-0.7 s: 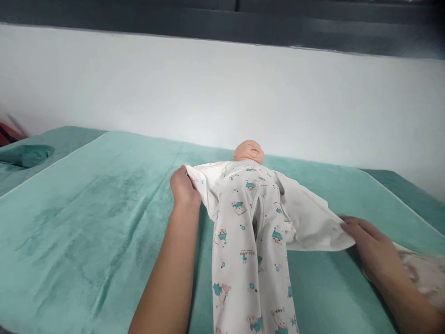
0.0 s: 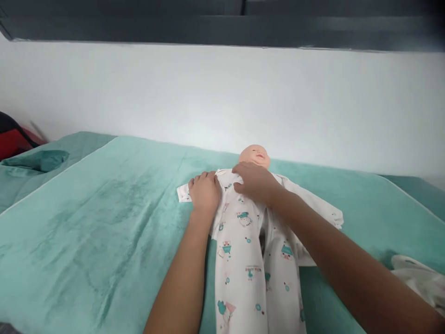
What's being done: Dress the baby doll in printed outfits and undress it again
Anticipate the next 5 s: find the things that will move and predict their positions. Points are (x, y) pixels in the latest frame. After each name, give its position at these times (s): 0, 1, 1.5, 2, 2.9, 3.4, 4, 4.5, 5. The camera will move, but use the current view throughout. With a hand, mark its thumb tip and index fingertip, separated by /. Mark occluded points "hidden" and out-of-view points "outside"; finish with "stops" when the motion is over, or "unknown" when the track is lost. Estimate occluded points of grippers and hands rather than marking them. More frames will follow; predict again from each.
baby doll: (254, 190) (280, 196) (275, 198) (253, 188) (252, 188) (234, 181) (242, 188) stops
white printed baby shirt: (296, 199) (229, 213) (225, 214) (306, 235) (306, 225) (298, 218) (317, 228) stops
white printed baby pants: (257, 260) (257, 260) (257, 260) (257, 260) (257, 260) (257, 260) (248, 253) (249, 259) (251, 278)
left hand: (215, 180)/(217, 178) (209, 180)/(212, 183) (200, 181)/(199, 160) (210, 182)/(213, 168) (289, 194)/(285, 190) (271, 170)/(268, 165) (237, 182)/(234, 172) (238, 188)/(229, 187) (240, 193)/(230, 198)
right hand: (237, 185)/(233, 177) (251, 174)/(248, 168) (246, 174)/(242, 167) (281, 178)/(278, 170) (299, 185)/(295, 179) (319, 188)/(319, 177) (264, 185)/(265, 179) (260, 187)/(265, 189) (275, 206)/(294, 222)

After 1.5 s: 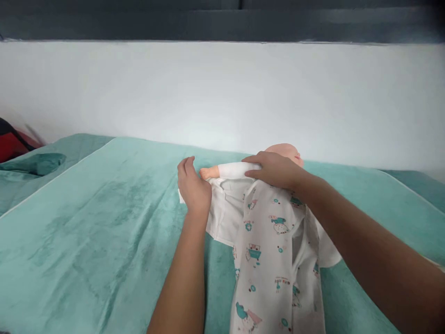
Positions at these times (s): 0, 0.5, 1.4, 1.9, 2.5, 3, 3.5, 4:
baby doll: (277, 195) (253, 185) (253, 185) (234, 179) (242, 186) stops
white printed baby shirt: (227, 212) (309, 231) (309, 222) (300, 214) (320, 224) stops
white printed baby pants: (275, 260) (275, 260) (275, 260) (275, 260) (266, 258) (261, 263) (264, 297) (270, 333)
left hand: (200, 179)/(198, 158) (210, 180)/(213, 166) (290, 190)/(286, 187) (272, 166)/(269, 161) (238, 179)/(235, 169) (239, 185)/(230, 185) (241, 190)/(231, 196) (237, 246)/(226, 231)
right hand: (247, 171)/(243, 164) (283, 174)/(279, 167) (300, 181)/(296, 175) (320, 183)/(320, 172) (266, 182)/(266, 175) (261, 184)/(266, 186) (278, 203)/(297, 219) (282, 250)/(289, 250)

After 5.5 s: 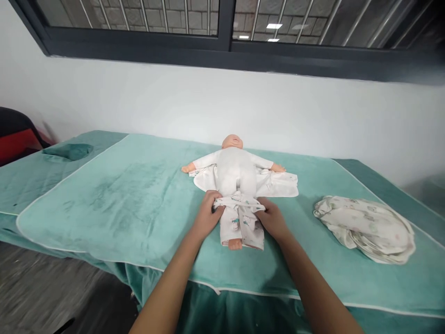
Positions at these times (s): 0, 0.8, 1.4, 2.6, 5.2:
white printed baby pants: (240, 221) (242, 223) (264, 248) hidden (179, 199)
left hand: (223, 205)/(224, 201) (241, 247)/(232, 212) (252, 238)/(247, 221) (267, 167)/(236, 159) (231, 180)/(224, 178)
right hand: (256, 210)/(257, 213) (250, 240)/(255, 233) (284, 232)/(271, 240) unknown

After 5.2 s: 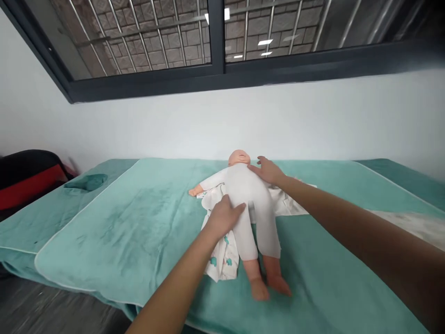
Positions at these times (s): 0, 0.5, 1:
baby doll: (245, 190) (216, 179) (174, 183)
left hand: (242, 204)/(235, 200) (205, 179)/(204, 176) unknown
right hand: (249, 168)/(257, 160) (212, 153)/(219, 152) (184, 169)/(188, 166)

